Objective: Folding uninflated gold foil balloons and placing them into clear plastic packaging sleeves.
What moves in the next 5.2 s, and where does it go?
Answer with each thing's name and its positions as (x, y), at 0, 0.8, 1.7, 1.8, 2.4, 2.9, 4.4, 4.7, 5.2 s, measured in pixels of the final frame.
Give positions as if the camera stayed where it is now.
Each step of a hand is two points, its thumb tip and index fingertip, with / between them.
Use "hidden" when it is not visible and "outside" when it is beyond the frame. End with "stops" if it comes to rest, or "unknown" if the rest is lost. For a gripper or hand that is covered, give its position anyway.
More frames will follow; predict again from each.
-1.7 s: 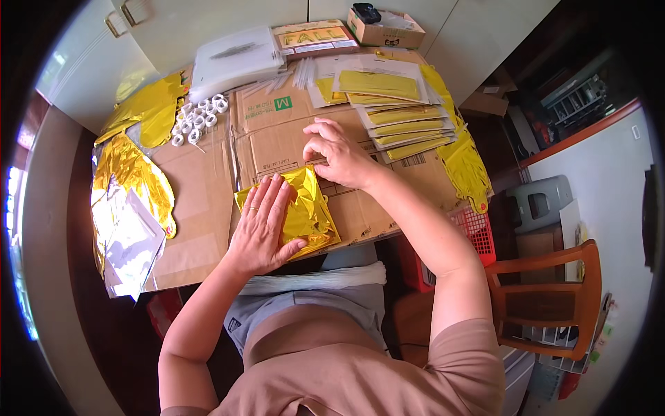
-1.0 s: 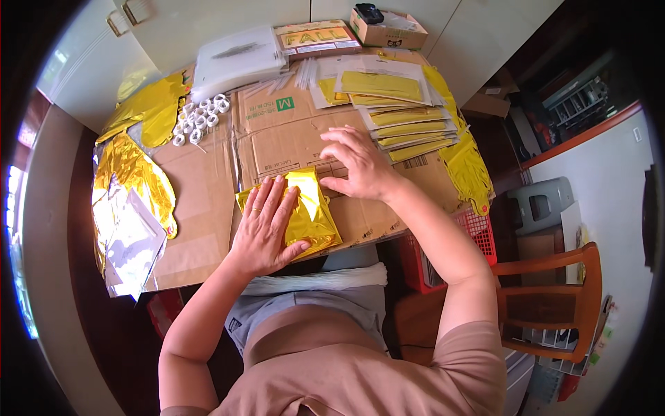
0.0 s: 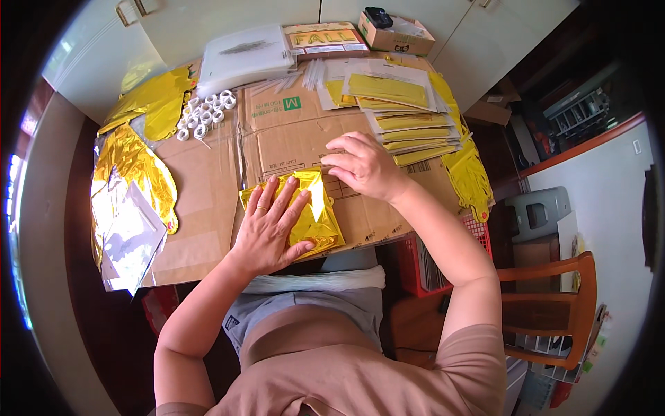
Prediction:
right hand: (335, 172)/(327, 161) (328, 182)/(323, 175) (325, 214)/(321, 171) (326, 214)/(322, 170) (349, 214)/(339, 199) (336, 210)/(339, 195) (331, 206)/(337, 200) (334, 208)/(335, 204) (336, 216)/(334, 202)

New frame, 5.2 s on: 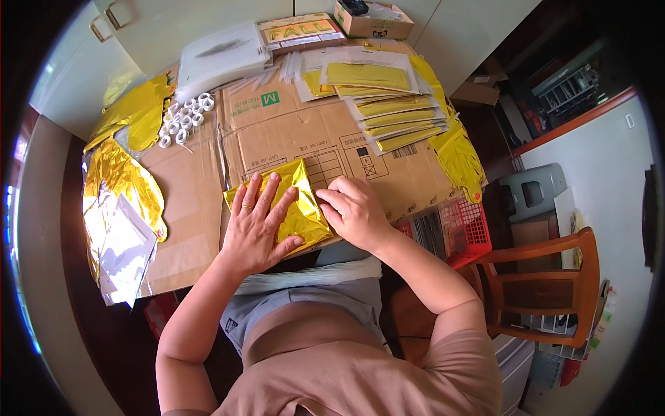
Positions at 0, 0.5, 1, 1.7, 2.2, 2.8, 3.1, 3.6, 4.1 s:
right hand: (323, 208)/(320, 194) (323, 211)/(317, 197) (325, 215)/(324, 207) (315, 250)/(330, 222) (324, 249)/(331, 218) (307, 230)/(288, 214) (314, 222)/(292, 206) (308, 215)/(307, 208) (319, 214)/(323, 197)

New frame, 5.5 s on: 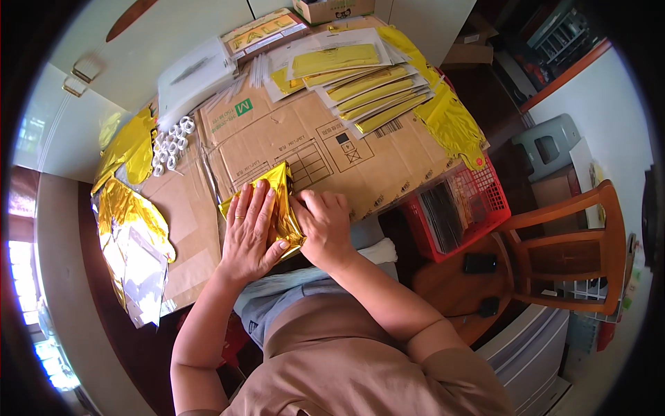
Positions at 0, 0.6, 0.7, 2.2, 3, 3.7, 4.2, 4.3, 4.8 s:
right hand: (297, 219)/(291, 196) (301, 202)/(302, 196) (301, 199)/(302, 195) (299, 219)/(292, 199) (308, 218)/(297, 199) (312, 198)/(307, 193) (310, 192)/(304, 186) (316, 194)/(307, 186) (303, 193)/(302, 188)

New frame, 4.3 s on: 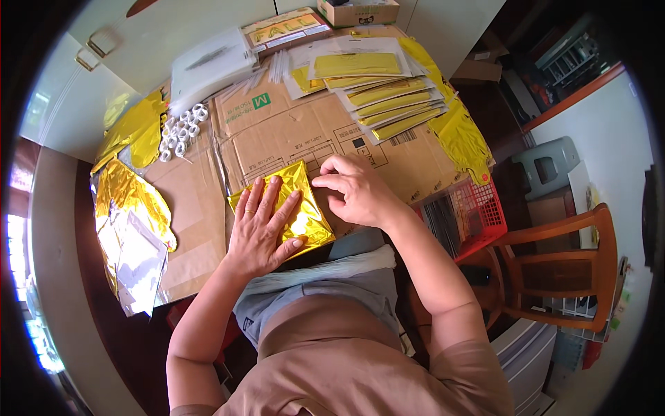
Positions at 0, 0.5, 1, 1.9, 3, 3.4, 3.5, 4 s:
right hand: (328, 194)/(320, 186) (314, 192)/(315, 187) (313, 189)/(314, 187) (328, 190)/(317, 179) (322, 188)/(311, 181) (304, 183)/(310, 180) (301, 179)/(309, 177) (312, 175)/(319, 174)

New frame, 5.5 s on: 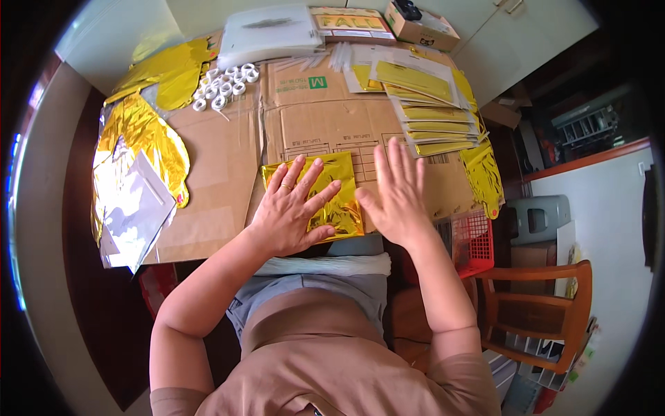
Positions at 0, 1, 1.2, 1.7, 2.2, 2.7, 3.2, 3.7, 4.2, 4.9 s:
folded gold foil balloon: (315, 198) (307, 199) (307, 201) (309, 200) (309, 199) (310, 219) (312, 260) (317, 259) (260, 258) (207, 258)
left hand: (334, 228)/(337, 182) (333, 228)/(320, 170) (325, 227)/(308, 169) (324, 226)/(308, 167) (319, 221)/(304, 160) (278, 262)/(283, 249) (296, 256)/(306, 247) (296, 258)/(306, 250) (238, 265)/(248, 251) (182, 265)/(192, 253)
right hand: (354, 191)/(381, 146) (318, 208)/(339, 154) (318, 208)/(339, 155) unknown

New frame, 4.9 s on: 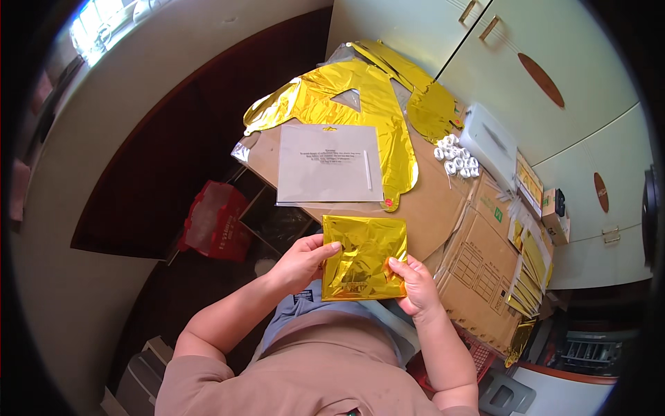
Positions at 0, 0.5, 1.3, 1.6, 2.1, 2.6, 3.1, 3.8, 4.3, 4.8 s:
folded gold foil balloon: (364, 258) (379, 259) (441, 289) (446, 295) (483, 325) (444, 335) (413, 336) (424, 348) (473, 375) (481, 367)
clear packaging sleeve with white card and straw: (329, 163) (329, 163) (329, 163) (332, 154) (453, 254) (461, 268) stops
left hand: (340, 244)/(349, 242) (310, 206)/(320, 226) (304, 206)/(293, 201) (316, 188)/(320, 183) (424, 279)/(434, 276) (430, 280)/(441, 273) (424, 278)/(433, 274) (424, 275)/(445, 266) (426, 277)/(438, 267) (417, 272)/(442, 264)
right hand: (391, 258)/(385, 253) (401, 264)/(398, 256) (461, 303)/(461, 284) (467, 311)/(467, 292) (494, 341)/(498, 324) (459, 345)/(461, 331) (432, 342)/(427, 330) (448, 355)/(441, 335) (488, 384)/(487, 359) (496, 378)/(496, 352)

